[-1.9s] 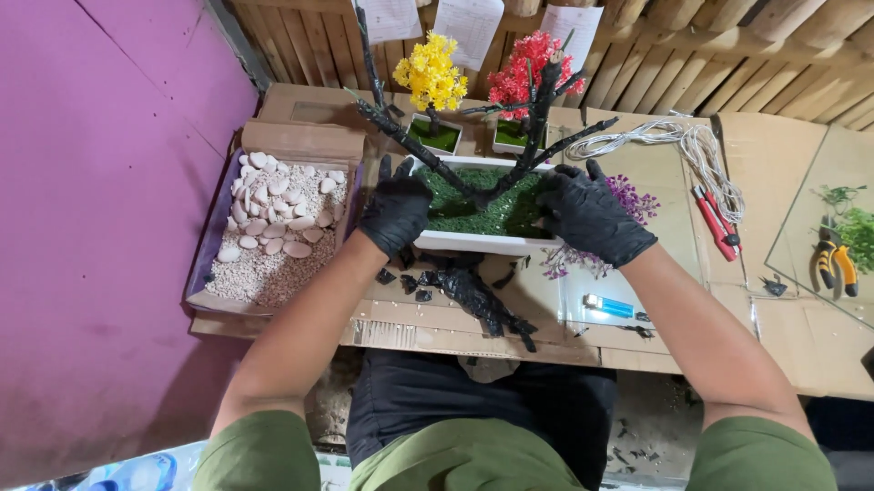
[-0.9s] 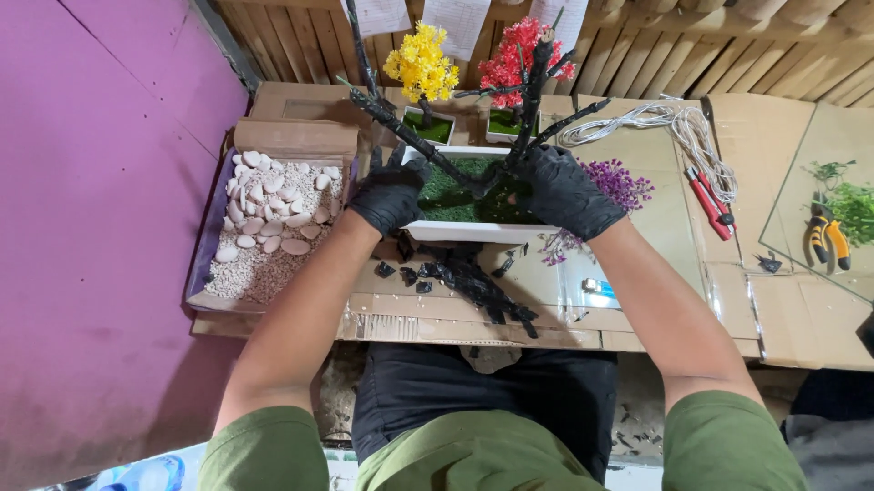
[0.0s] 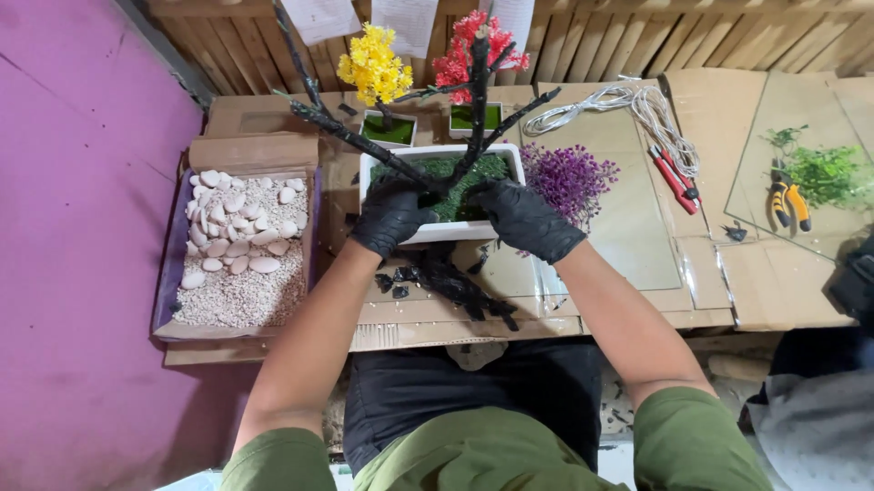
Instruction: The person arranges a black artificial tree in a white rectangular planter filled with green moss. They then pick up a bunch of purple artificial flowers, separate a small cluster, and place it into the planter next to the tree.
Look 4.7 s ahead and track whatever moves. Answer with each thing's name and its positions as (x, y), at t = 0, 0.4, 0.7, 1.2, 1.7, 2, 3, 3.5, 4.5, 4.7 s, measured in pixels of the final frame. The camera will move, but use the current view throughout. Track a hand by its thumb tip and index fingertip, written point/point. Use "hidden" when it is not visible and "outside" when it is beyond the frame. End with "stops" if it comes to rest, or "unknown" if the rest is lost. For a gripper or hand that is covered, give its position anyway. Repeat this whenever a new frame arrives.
left hand: (442, 211)/(435, 189) (415, 202)/(414, 189) (422, 217)/(425, 213) (423, 221)/(425, 215) (424, 224)/(423, 218) (458, 235)/(457, 227) (577, 224)/(573, 202) (567, 216)/(559, 194) (594, 208)/(598, 210) (583, 209)/(584, 214)
right hand: (483, 204)/(471, 195) (575, 183)/(578, 172) (589, 215)/(593, 209) (595, 226)/(601, 219) (590, 226)/(596, 219) (585, 227)/(589, 225) (594, 215)/(593, 220) (605, 213)/(605, 217) (589, 209)/(589, 211) (581, 213)/(581, 215)

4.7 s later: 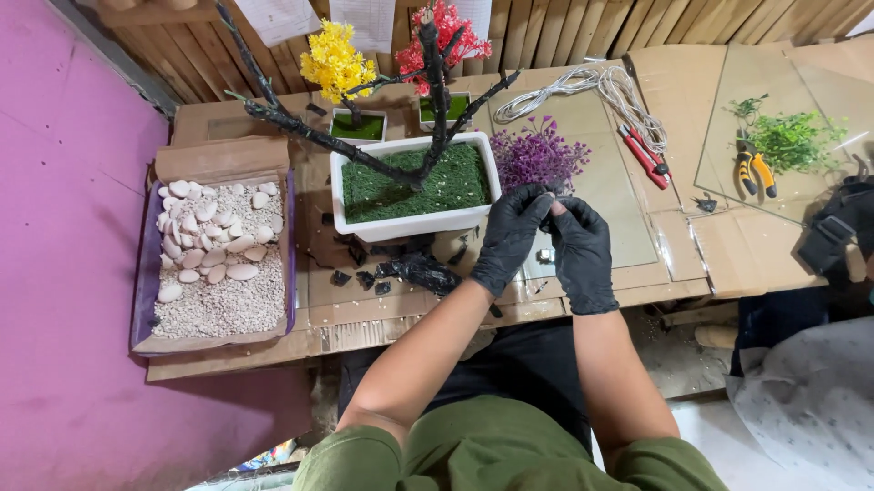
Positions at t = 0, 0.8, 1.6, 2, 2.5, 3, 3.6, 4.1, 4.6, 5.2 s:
left hand: (553, 194)/(554, 199) (530, 207)/(530, 197) (522, 219)/(527, 208) (522, 216)/(522, 206) (507, 202)/(505, 192) (502, 202)/(499, 189) (508, 184)/(508, 178) (513, 172)/(510, 168) (513, 164)/(514, 162) (502, 182)/(504, 178)
right hand: (550, 198)/(551, 200) (530, 191)/(539, 186) (533, 189)/(541, 186) (538, 190)/(546, 182) (506, 198)/(516, 182) (502, 191)/(512, 179) (511, 177)/(519, 162) (518, 161)/(526, 154) (517, 158)/(521, 149) (539, 174)/(547, 169)

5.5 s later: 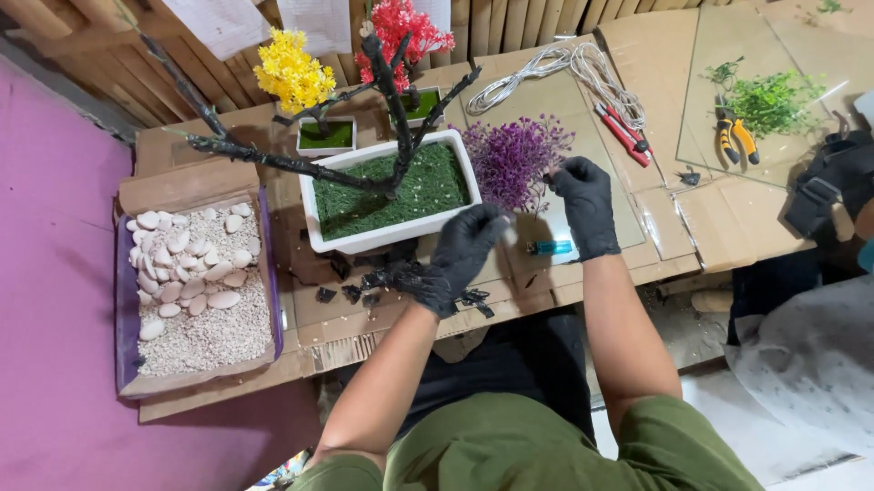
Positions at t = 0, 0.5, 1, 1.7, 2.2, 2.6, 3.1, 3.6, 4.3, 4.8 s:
bunch of purple artificial flowers: (513, 161) (513, 149) (521, 146) (548, 141) (536, 152) (538, 151) (527, 152) (533, 155) (532, 168) (529, 165)
small purple flower sprig: hidden hidden hidden hidden hidden hidden hidden hidden (660, 117) (567, 124)
left hand: (513, 217)/(514, 214) (517, 191)/(493, 154) (498, 162)/(493, 149) (489, 192)/(480, 182) (507, 192)/(502, 181) (510, 201)/(486, 163) (529, 184)/(503, 163) (518, 171)/(502, 170) (499, 200)/(490, 185) (521, 196)/(493, 175)
right hand: (544, 172)/(549, 172) (513, 166)/(531, 146) (525, 147)/(536, 127) (573, 134)/(581, 112) (546, 141)/(557, 120) (554, 142)/(564, 120) (542, 161)/(547, 141) (550, 158)/(562, 138) (630, 121)/(642, 122) (561, 141)/(568, 138)

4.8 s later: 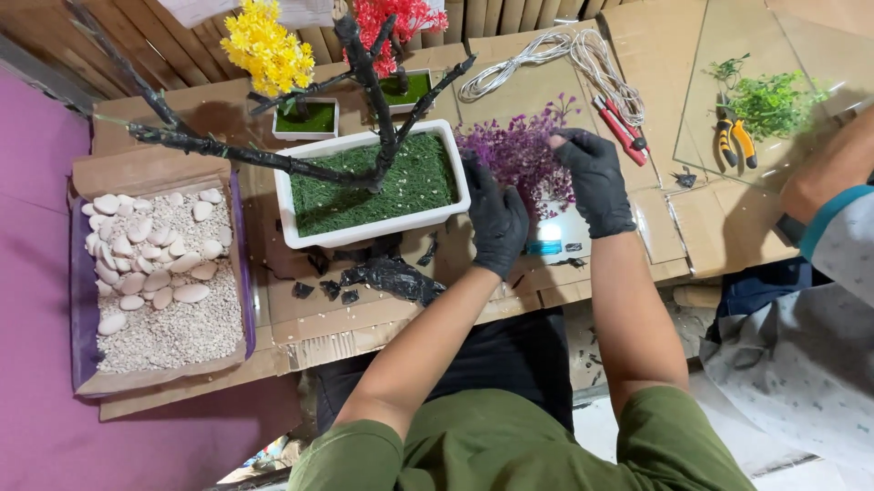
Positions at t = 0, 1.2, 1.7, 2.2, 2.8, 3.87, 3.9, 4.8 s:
bunch of purple artificial flowers: (519, 158) (521, 182) stops
small purple flower sprig: (561, 116) (580, 105) (609, 102) (530, 154) (475, 156) (440, 209) (440, 211) (394, 251)
left hand: (509, 190)/(480, 166) (525, 161)/(523, 134) (505, 158)/(496, 113) (531, 160)/(527, 157) (427, 158)/(490, 141) (420, 263)/(439, 249) (430, 264)/(445, 250) (419, 296)/(419, 293)
right hand: (554, 135)/(561, 132) (562, 126)/(550, 123) (588, 133)/(566, 121) (503, 199)/(505, 181) (539, 227)/(541, 240) (487, 258)/(485, 259) (484, 261)/(482, 261) (440, 308)/(439, 298)

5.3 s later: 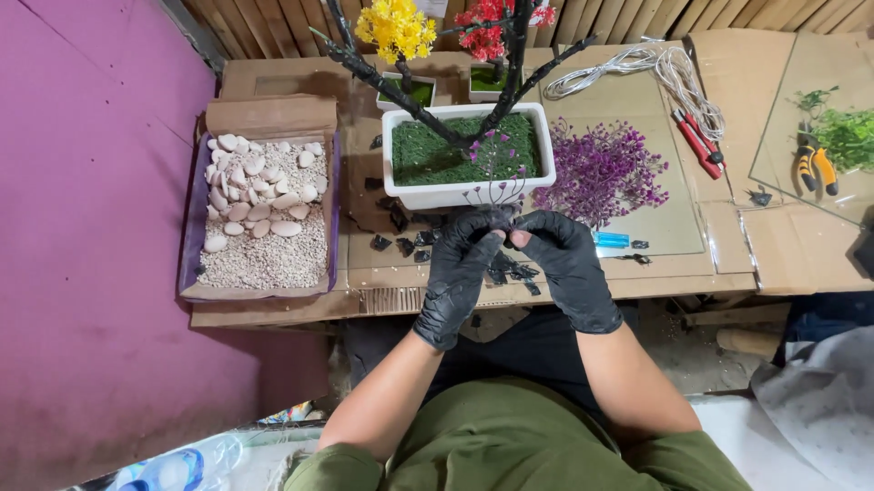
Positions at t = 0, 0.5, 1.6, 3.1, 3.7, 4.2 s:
small purple flower sprig: (496, 166) (519, 165) (571, 153) outside (619, 107) (634, 175)
left hand: (505, 219)/(509, 212) (517, 186)/(514, 186) (547, 170)/(539, 170) (584, 52)/(582, 37) (580, 190)/(586, 178) (583, 211)/(585, 184)
right hand: (511, 232)/(515, 228) (511, 202)/(517, 202) (535, 192)/(536, 184) (625, 22)/(627, 25) (619, 140)/(622, 133) (589, 210)/(595, 204)

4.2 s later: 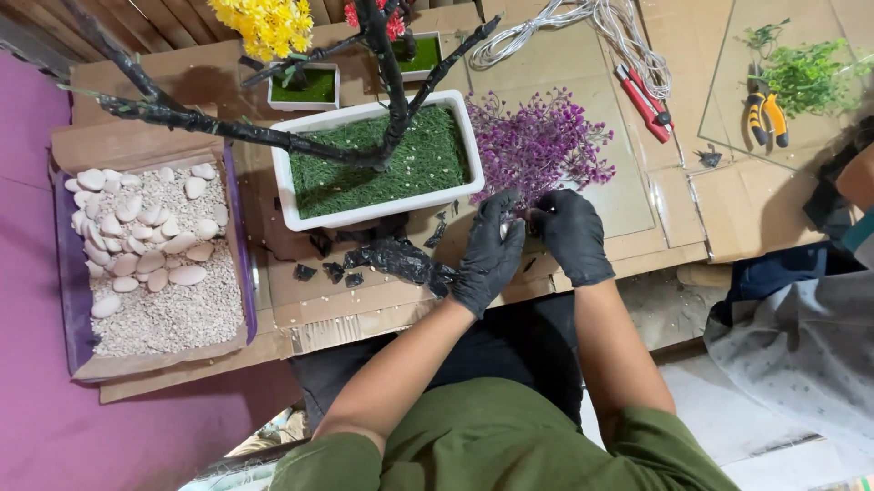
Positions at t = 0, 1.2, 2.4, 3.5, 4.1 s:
bunch of purple artificial flowers: (537, 146) (541, 142) (544, 207) stops
small purple flower sprig: (574, 166) (578, 148) (528, 183) (534, 120) (528, 137)
left hand: (519, 221)/(518, 190) (549, 164)/(542, 149) (512, 173)/(518, 186) (527, 170)/(524, 165) (496, 181)/(499, 184)
right hand: (528, 211)/(535, 202) (609, 167)/(605, 178) (585, 161)/(599, 129) (529, 192)/(533, 184) (505, 221)/(493, 223)

